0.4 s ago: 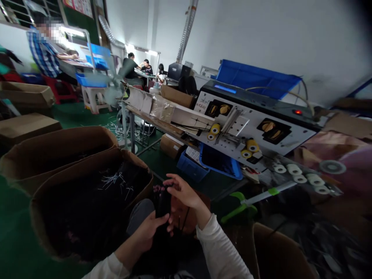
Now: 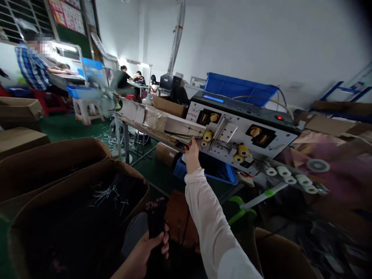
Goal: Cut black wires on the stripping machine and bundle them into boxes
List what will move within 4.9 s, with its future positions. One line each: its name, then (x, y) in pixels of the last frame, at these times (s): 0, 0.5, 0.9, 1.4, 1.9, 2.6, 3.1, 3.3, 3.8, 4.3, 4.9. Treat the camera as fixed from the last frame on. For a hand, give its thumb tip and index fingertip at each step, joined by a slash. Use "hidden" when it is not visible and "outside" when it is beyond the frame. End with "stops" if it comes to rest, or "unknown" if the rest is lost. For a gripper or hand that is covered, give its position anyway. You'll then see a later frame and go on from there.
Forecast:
bundle of black wires: (156, 226) (151, 227) (152, 228) (162, 234) (160, 234) (159, 229) (153, 230) (151, 228) (166, 227) (175, 223) (209, 156)
cut black wire: (179, 139) (179, 168) (178, 226) (172, 221) hidden hidden hidden hidden hidden hidden hidden
cut black wire: hidden hidden hidden hidden hidden (180, 140) (187, 144) (180, 184) hidden hidden hidden
left hand: (165, 233)/(167, 230) (161, 234)/(163, 230) (161, 226)/(163, 225) (171, 231)/(173, 231) (168, 233)/(170, 239) (167, 233)/(170, 228) (161, 229)/(163, 224) (159, 227)/(161, 222) (175, 225)/(175, 222) (184, 226)/(185, 219) (220, 147)/(224, 146)

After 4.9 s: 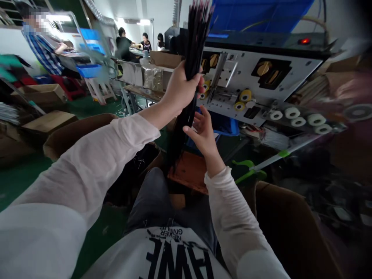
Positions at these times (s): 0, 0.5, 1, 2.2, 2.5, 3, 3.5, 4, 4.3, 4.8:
bundle of black wires: (189, 89) (212, 91) (222, 99) (226, 101) (217, 107) (198, 105) (142, 125) (169, 196) (166, 194) (167, 165)
right hand: (185, 130)/(200, 105) (183, 141)/(188, 136) (186, 159)/(187, 156) (190, 159)/(191, 158) (188, 161)/(189, 161) (190, 160)/(190, 161) (192, 167)/(193, 164) (208, 186)/(208, 189) (204, 181)/(203, 183) (183, 153)/(190, 137)

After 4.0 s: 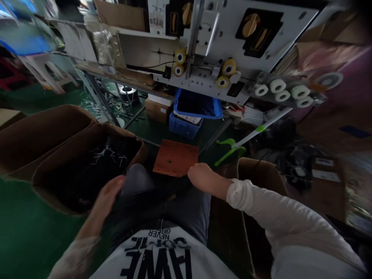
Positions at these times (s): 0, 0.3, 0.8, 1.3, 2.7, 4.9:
bundle of black wires: (154, 198) (149, 196) (143, 167) (171, 82) (185, 84) (145, 200)
left hand: (127, 180)/(130, 176) (193, 179)/(192, 174) (165, 127)/(166, 130) unknown
right hand: (195, 177)/(195, 180) (190, 174)/(189, 176) (161, 149)/(168, 127) (146, 149)/(149, 146) (177, 150)/(178, 153) (186, 180)/(186, 180)

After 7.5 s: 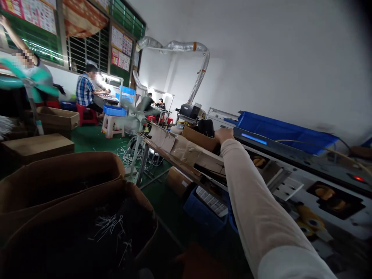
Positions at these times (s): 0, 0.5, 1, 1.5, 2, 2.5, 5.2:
bundle of black wires: hidden hidden outside outside (70, 272) outside (76, 256)
thin white tie: hidden hidden outside outside outside outside (78, 223)

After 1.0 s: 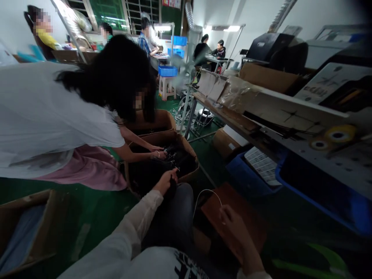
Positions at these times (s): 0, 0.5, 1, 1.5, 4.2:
bundle of black wires: (166, 194) (156, 191) (149, 161) (163, 178) (151, 162)
thin white tie: (205, 191) (212, 208) (210, 205) (213, 204) (150, 147)
left hand: (178, 171)/(178, 173) (167, 169)/(167, 169) (164, 145)/(167, 147) (186, 184)/(191, 181) (157, 145)/(159, 148)
right hand: (220, 212)/(218, 216) (234, 223)/(232, 224) (230, 220)/(227, 223) (243, 220)/(240, 224) unknown

